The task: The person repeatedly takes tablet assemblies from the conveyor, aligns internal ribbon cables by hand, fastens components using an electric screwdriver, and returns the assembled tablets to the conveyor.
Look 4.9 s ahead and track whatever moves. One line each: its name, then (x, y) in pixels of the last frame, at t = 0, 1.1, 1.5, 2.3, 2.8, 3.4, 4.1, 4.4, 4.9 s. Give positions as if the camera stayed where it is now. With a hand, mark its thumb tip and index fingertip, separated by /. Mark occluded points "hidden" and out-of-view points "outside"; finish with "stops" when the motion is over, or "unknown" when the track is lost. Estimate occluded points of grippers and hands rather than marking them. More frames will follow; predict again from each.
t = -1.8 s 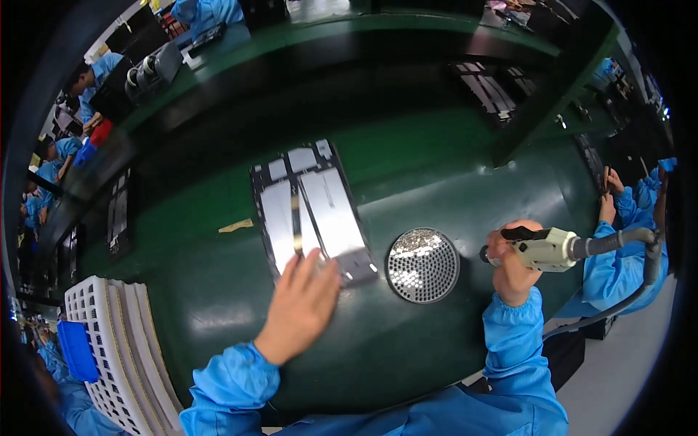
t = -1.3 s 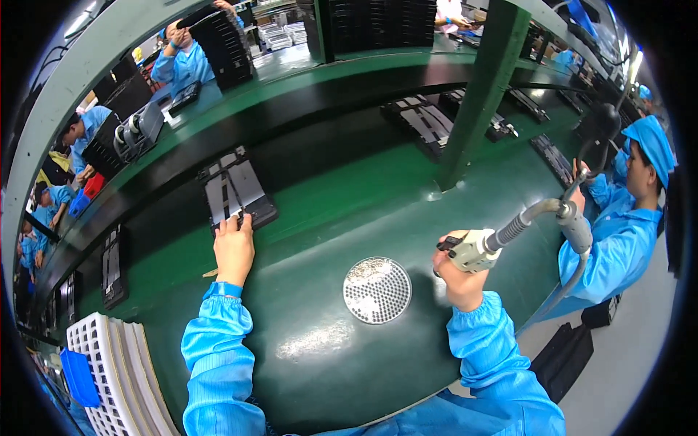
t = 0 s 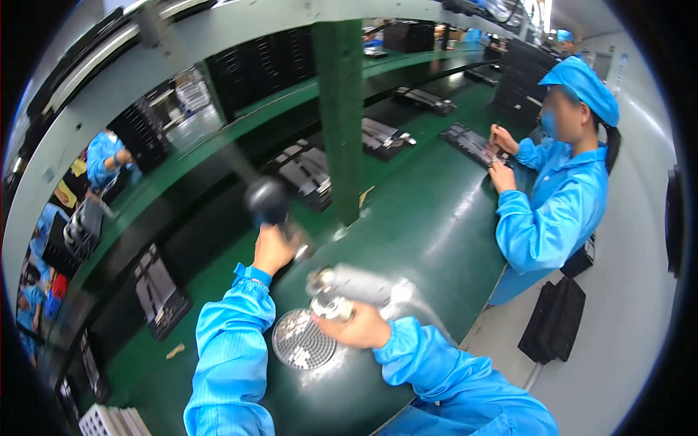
beige electric screwdriver: (333, 305) (352, 288) (374, 263) (379, 270) (378, 274) (330, 325) (283, 355) (282, 361) (260, 374)
open tablet assembly with ribbon cables: (303, 174) (223, 323) (226, 375) (227, 374) (226, 373) (230, 356) (244, 359) stops
left hand: (297, 236)/(285, 215) (217, 374)/(211, 343) (263, 417)/(247, 393) (298, 405)/(290, 394) (292, 406)/(288, 396) (291, 396)/(294, 379) (292, 399)/(297, 386) stops
right hand: (314, 323)/(314, 291) (329, 306)/(330, 285) (341, 285)/(343, 267) (348, 286)/(347, 267) (345, 292)/(347, 271) (311, 340)/(304, 312) (295, 370)/(279, 345) (294, 374)/(279, 350) (275, 385)/(262, 362)

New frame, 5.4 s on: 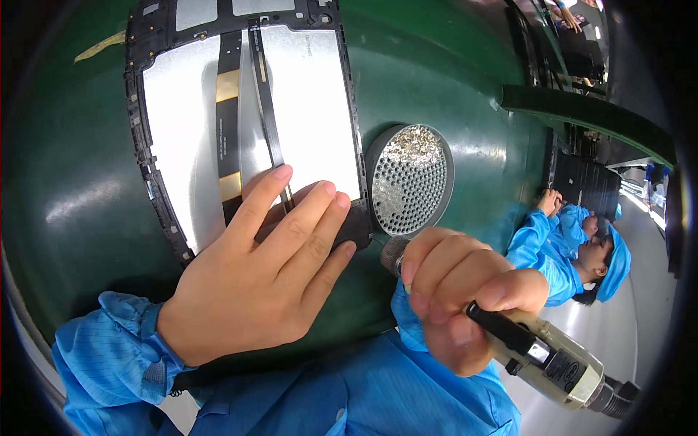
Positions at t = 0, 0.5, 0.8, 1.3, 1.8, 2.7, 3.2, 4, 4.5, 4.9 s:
beige electric screwdriver: (529, 349) (538, 334) (540, 298) (532, 298) (544, 311) (497, 401) (508, 394) (558, 271) (549, 269) (558, 269)
open tablet assembly with ribbon cables: (246, 125) (248, 122) (245, 119) (248, 119) (252, 117) (271, 116) (268, 110) (237, 104) (233, 109) (232, 100)
left hand: (317, 272)/(331, 248) (314, 272)/(330, 248) (311, 269)/(331, 247) (309, 274)/(330, 247) (304, 275)/(323, 256) (311, 277)/(310, 260) (304, 280)/(312, 260) (286, 268)/(299, 256) (276, 272)/(289, 262) (282, 272)/(289, 255)
right hand: (451, 332)/(495, 295) (467, 324)/(509, 283) (488, 284)/(525, 238) (469, 282)/(505, 235) (488, 297)/(529, 252) (404, 365)/(458, 338) (400, 359)/(456, 328) (526, 248)/(551, 217) (518, 248)/(543, 216) (522, 243)/(546, 212)

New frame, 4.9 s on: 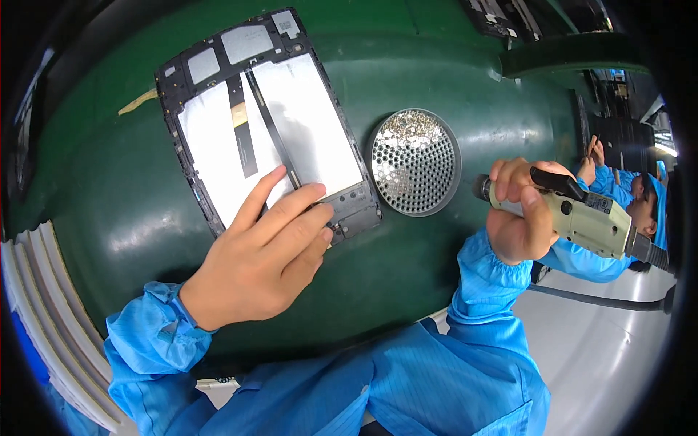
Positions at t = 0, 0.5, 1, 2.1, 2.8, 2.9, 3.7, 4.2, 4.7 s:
beige electric screwdriver: (576, 216) (570, 221) (562, 212) (550, 180) (590, 226) (588, 236) (573, 231) (556, 219) (538, 209)
open tablet assembly with ribbon cables: (265, 131) (260, 104) (179, 12) (143, 33) (143, 33) (143, 33) (143, 33) (143, 33) hidden
open tablet assembly with ribbon cables: hidden outside outside (409, 10) (261, 163) (266, 156) (274, 144) (271, 132) (269, 131)
left hand: (315, 254)/(318, 238) (296, 218)/(309, 193) (233, 41)/(236, 19) (292, 74)/(343, 25) (313, 264)/(329, 244) (321, 267)/(334, 252) (332, 258)/(337, 240) (324, 253)/(333, 230) (328, 246)/(348, 223)
right hand: (530, 196)/(548, 160) (519, 196)/(541, 171) (513, 185)/(537, 169) (513, 164)/(534, 152) (532, 193)/(554, 162) (524, 201)/(549, 169) (521, 219)/(544, 171) (490, 208)/(516, 160) (483, 210)/(496, 148)

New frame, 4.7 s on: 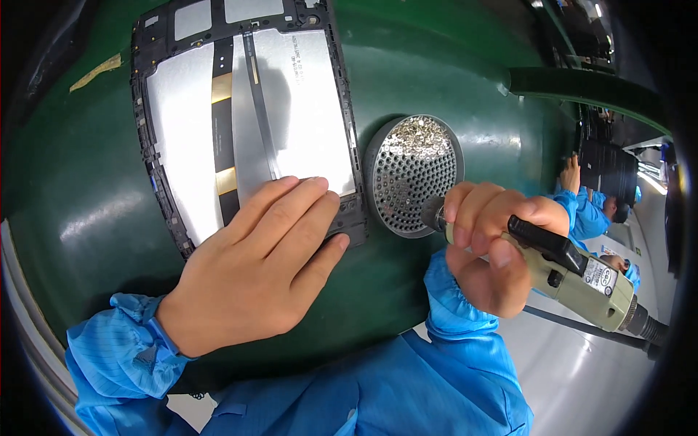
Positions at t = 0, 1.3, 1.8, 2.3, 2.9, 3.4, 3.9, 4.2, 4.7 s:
beige electric screwdriver: (562, 276) (530, 358) (522, 352) (555, 327) (554, 300) (565, 312) (519, 394) (502, 395) (501, 388)
open tablet assembly with ribbon cables: (246, 125) (239, 132) (239, 129) (240, 129) (228, 135) (221, 135) (238, 126) (229, 130) (230, 131)
left hand: (307, 264)/(332, 240) (330, 263)/(329, 240) (332, 259)/(332, 229) (325, 261)/(334, 238) (305, 268)/(322, 252) (293, 274)/(312, 258) (324, 262)/(324, 239) (323, 266)/(330, 219) (323, 265)/(324, 234)
right hand: (501, 259)/(535, 200) (452, 335)/(499, 287) (443, 329)/(483, 282) (502, 320)/(546, 273) (489, 273)/(529, 218) (498, 286)/(543, 230) (426, 366)/(486, 327) (412, 362)/(466, 320) (408, 350)/(460, 305)

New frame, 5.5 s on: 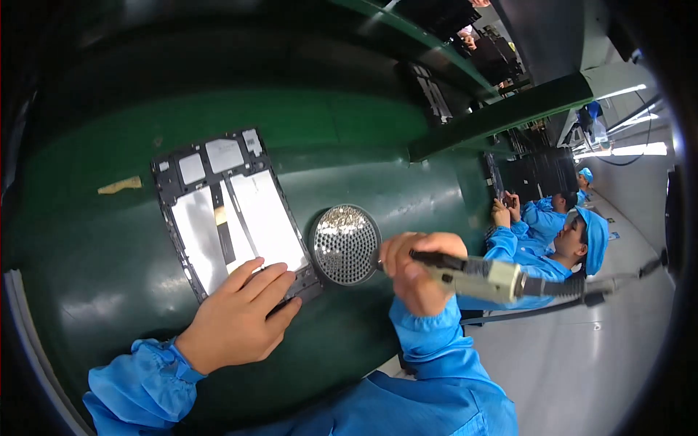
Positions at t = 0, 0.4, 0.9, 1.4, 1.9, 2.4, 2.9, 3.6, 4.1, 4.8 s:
beige electric screwdriver: (474, 278) (466, 248) (478, 246) (475, 245) (479, 243) (459, 241) (459, 239) (460, 216) (464, 215) (447, 226)
open tablet assembly with ribbon cables: (231, 223) (246, 219) (255, 231) (258, 237) (278, 235) (196, 95) (182, 83) (90, 115) stops
left hand: (279, 325)/(292, 304) (283, 320)/(291, 304) (284, 317)/(289, 300) (270, 332)/(283, 313) (293, 312)/(314, 282) (199, 160)/(215, 132) (165, 148)/(168, 116) (265, 213)/(239, 247) (269, 248)/(241, 255) (347, 135)/(345, 113)
right hand: (406, 269)/(423, 238) (418, 240)/(435, 223) (431, 236)/(445, 217) (433, 240)/(442, 216) (438, 237)/(450, 213) (426, 237)/(439, 217) (426, 234)/(440, 216) (440, 222)/(440, 187) (440, 216)/(445, 193) (425, 223)/(434, 213)

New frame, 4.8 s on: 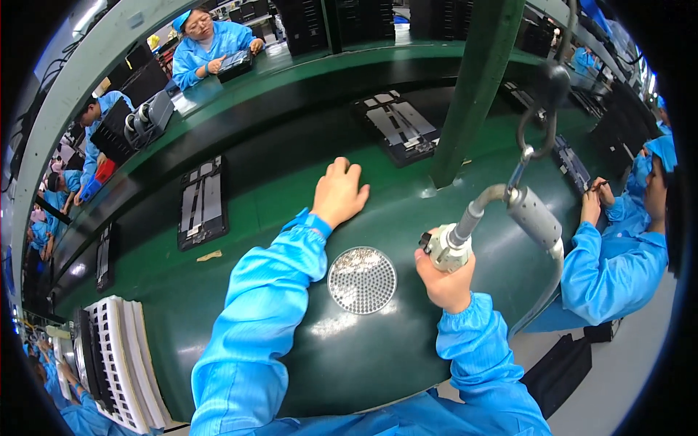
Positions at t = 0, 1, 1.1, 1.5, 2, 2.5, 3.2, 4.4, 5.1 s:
beige electric screwdriver: (447, 247) (470, 245) (475, 245) (479, 242) (463, 246) (465, 248) (467, 248) (462, 233) (360, 270)
open tablet assembly with ribbon cables: (398, 125) (282, 196) (248, 226) (241, 297) (261, 286) (271, 287) (276, 282) (276, 280) (287, 276)
left hand: (364, 189)/(356, 172) (302, 227)/(300, 199) (274, 262)/(269, 232) (277, 343)/(276, 324) (278, 355)/(273, 334) (296, 356)/(305, 341) (320, 346)/(324, 335) (306, 344)/(318, 330) (314, 342)/(330, 330)
right hand: (417, 251)/(427, 239) (438, 250)/(446, 232) (441, 251)/(448, 233) (440, 248)/(447, 231) (423, 249)/(429, 230) (426, 253)/(430, 233) (425, 256)/(428, 234) (426, 237)/(433, 215) (346, 282)/(355, 255)

